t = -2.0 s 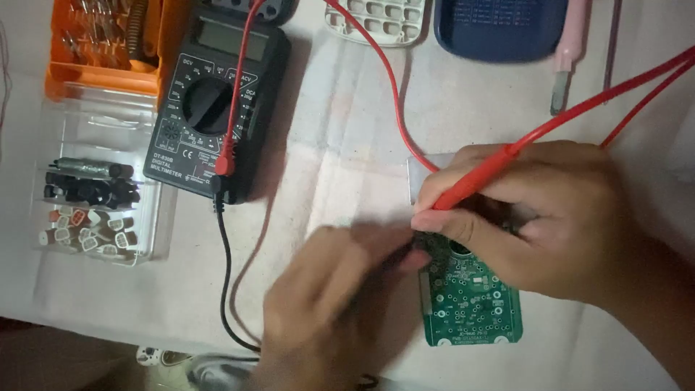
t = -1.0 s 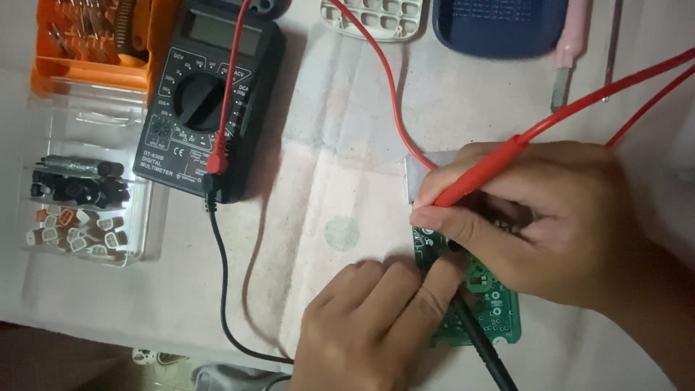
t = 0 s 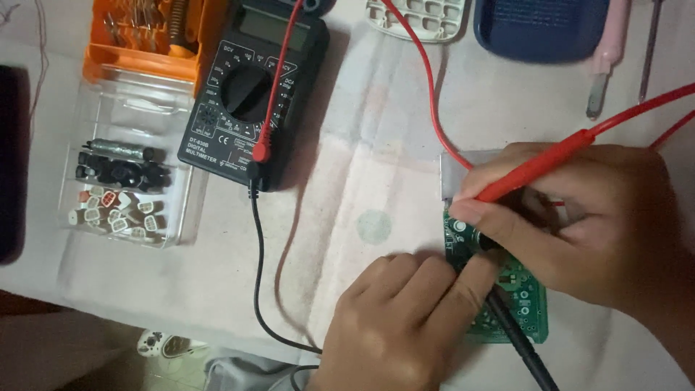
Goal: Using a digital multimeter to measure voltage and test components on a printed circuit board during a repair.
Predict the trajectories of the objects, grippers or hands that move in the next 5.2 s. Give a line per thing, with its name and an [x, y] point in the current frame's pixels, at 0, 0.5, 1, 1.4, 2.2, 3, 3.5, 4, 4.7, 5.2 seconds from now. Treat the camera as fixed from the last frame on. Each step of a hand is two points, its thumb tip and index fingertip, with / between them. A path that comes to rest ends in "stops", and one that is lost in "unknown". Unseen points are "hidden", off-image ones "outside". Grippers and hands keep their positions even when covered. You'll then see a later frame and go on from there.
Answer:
red multimeter probe: [532, 169] [531, 170] [551, 171] [558, 158] [543, 174] [546, 174] [531, 199] [515, 207] [520, 189] [525, 215]
black multimeter probe: [502, 313] [502, 309] [505, 333] [503, 336] [492, 318] [492, 321] [498, 319] [501, 315] [499, 308] [498, 308]
left hand: [467, 287]/[492, 260] [468, 283]/[494, 251] [505, 301]/[512, 273] [501, 298]/[516, 287] [500, 279]/[495, 261] [494, 279]/[495, 265] [495, 288]/[502, 268] [496, 288]/[506, 262] [494, 293]/[503, 253] [487, 292]/[501, 255]
right hand: [460, 198]/[471, 199] [456, 196]/[467, 198] [486, 189]/[486, 189] [489, 193]/[492, 208] [473, 203]/[478, 214] [473, 208]/[478, 216] [459, 222]/[466, 220] [448, 237]/[463, 219] [456, 221]/[455, 204] [446, 242]/[468, 213]

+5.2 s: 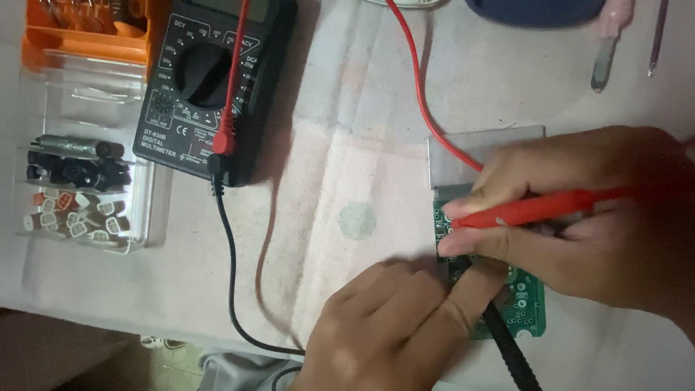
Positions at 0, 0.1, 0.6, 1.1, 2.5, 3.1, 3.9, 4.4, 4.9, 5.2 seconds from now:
red multimeter probe: [525, 211] [528, 213] [541, 166] [552, 158] [552, 184] [554, 189] [554, 187] [553, 186] stops
black multimeter probe: [494, 320] [495, 321] [484, 317] [482, 324] [475, 351] [476, 341] [477, 337] stops
left hand: [482, 301]/[498, 259] [480, 298]/[500, 256] [478, 300]/[498, 255] [474, 299]/[478, 282] [488, 297]/[478, 304] [481, 292]/[482, 290] [484, 301]/[482, 284] stops
right hand: [436, 241]/[460, 209] [441, 234]/[462, 223] [453, 216]/[450, 204] [462, 208]/[467, 207] [484, 207]/[468, 233] [477, 218]/[467, 226] [478, 216]/[470, 224] stops

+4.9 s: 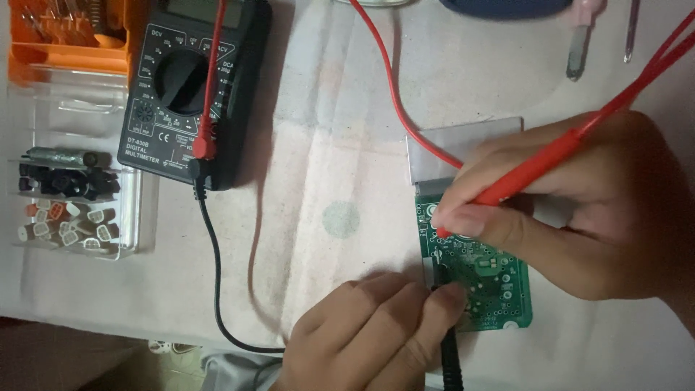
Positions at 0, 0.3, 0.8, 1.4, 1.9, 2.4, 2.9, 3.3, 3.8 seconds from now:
red multimeter probe: [517, 178] [516, 178] [485, 192] [479, 195] [481, 194] [481, 199] [480, 234] [503, 197] [523, 187]
black multimeter probe: [447, 335] [448, 333] [460, 319] [467, 316] [470, 318] [461, 318] [464, 328] [459, 330] [446, 335]
left hand: [456, 293]/[451, 284] [453, 300]/[455, 284] [468, 291]/[461, 269] [469, 303]/[466, 265] [471, 302]/[466, 273] [453, 288]/[457, 265] [453, 294]/[462, 278] [458, 293]/[462, 280] [451, 286]/[449, 286]
right hand: [447, 211]/[444, 224] [443, 214]/[441, 222] [417, 235]/[433, 223] [416, 238]/[436, 230] [418, 235]/[437, 232] [409, 245]/[431, 237] [413, 250]/[420, 249] [424, 239]/[427, 225] [443, 229]/[449, 231]

